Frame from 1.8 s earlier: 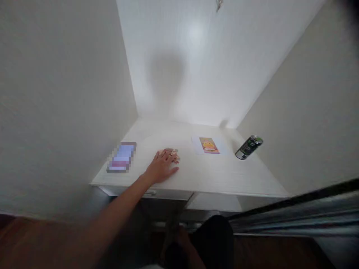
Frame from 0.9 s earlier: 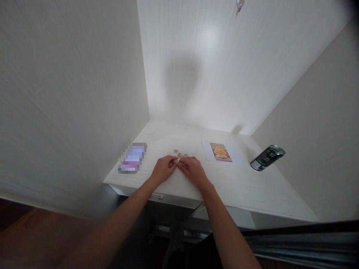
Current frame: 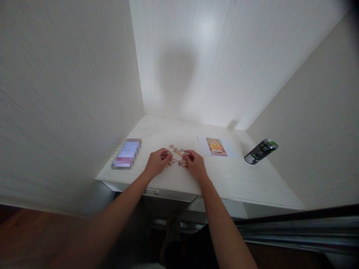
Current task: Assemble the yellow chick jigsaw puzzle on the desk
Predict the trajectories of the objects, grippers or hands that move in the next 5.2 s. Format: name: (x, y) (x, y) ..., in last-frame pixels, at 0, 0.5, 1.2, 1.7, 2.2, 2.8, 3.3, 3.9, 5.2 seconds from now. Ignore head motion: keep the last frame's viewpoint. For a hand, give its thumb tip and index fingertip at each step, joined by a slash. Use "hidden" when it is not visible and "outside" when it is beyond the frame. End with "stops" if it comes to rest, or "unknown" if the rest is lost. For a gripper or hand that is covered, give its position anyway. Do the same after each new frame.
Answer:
left hand: (173, 155)/(170, 154) (173, 155)/(171, 157) (173, 155)/(171, 159) (175, 161)/(176, 156) (174, 160)/(176, 157) (174, 161)/(178, 157) (182, 164)/(184, 159) (176, 162)/(181, 162) (151, 172)/(150, 173)
right hand: (183, 155)/(184, 153) (183, 155)/(184, 156) (184, 155)/(184, 154) (185, 154)/(185, 153) (188, 153)/(189, 151) (186, 158)/(186, 156) (186, 157)/(186, 156) (188, 156)/(187, 155) (194, 154)/(196, 151)

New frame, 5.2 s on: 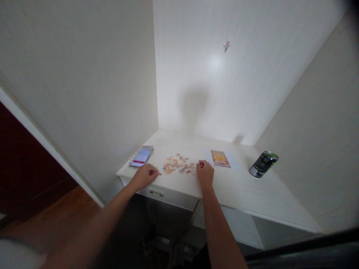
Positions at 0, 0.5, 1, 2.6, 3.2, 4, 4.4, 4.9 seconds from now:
left hand: (159, 173)/(158, 174) (168, 175)/(167, 172) (165, 167)/(166, 166) (174, 166)/(174, 166) (181, 177)/(182, 175) (167, 170)/(169, 168) (181, 169)/(183, 169) (192, 168)/(190, 170)
right hand: (197, 162)/(200, 160) (197, 170)/(199, 168) (202, 172)/(203, 173) (197, 209)/(200, 199) (190, 198)/(188, 193) (193, 172)/(190, 168) (198, 171)/(195, 167) (207, 168)/(206, 167)

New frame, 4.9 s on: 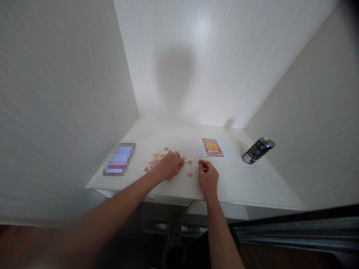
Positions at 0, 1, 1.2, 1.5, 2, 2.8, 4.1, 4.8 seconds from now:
pile of small jigsaw pieces: (162, 158) (176, 162) (176, 162) (173, 164) (171, 164) (177, 163) (169, 164) (167, 162)
left hand: (183, 165)/(180, 166) (172, 162)/(172, 162) (173, 161)/(174, 163) (171, 157)/(172, 157) (167, 156)/(169, 156) (176, 165)/(176, 166) (173, 152)/(172, 152) (157, 149)/(163, 144)

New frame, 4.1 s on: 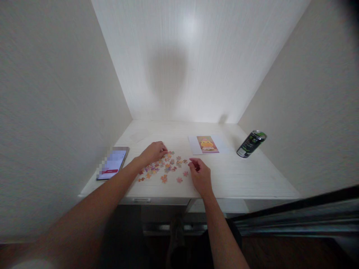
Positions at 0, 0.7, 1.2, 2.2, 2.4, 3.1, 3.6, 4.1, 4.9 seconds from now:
left hand: (167, 152)/(166, 152) (151, 151)/(158, 145) (153, 154)/(152, 155) (156, 151)/(154, 149) (162, 149)/(162, 149) (157, 147)/(157, 146) (144, 157)/(146, 155) (143, 160)/(145, 157) (138, 162)/(142, 163)

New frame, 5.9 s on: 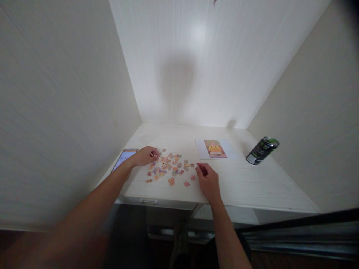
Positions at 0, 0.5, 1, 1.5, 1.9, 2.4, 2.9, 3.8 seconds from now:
left hand: (158, 158)/(157, 158) (156, 154)/(155, 155) (153, 156)/(154, 157) (154, 159)/(155, 159) (158, 160)/(158, 161) (159, 161)/(158, 163) (157, 160)/(159, 161) (151, 167)/(152, 166)

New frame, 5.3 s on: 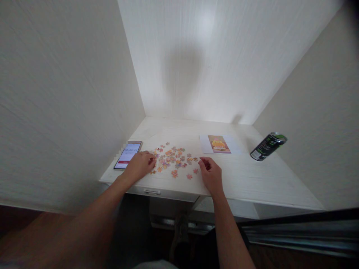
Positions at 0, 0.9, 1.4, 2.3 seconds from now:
left hand: (155, 160)/(155, 161) (154, 155)/(152, 156) (147, 159)/(147, 162) (154, 159)/(152, 165)

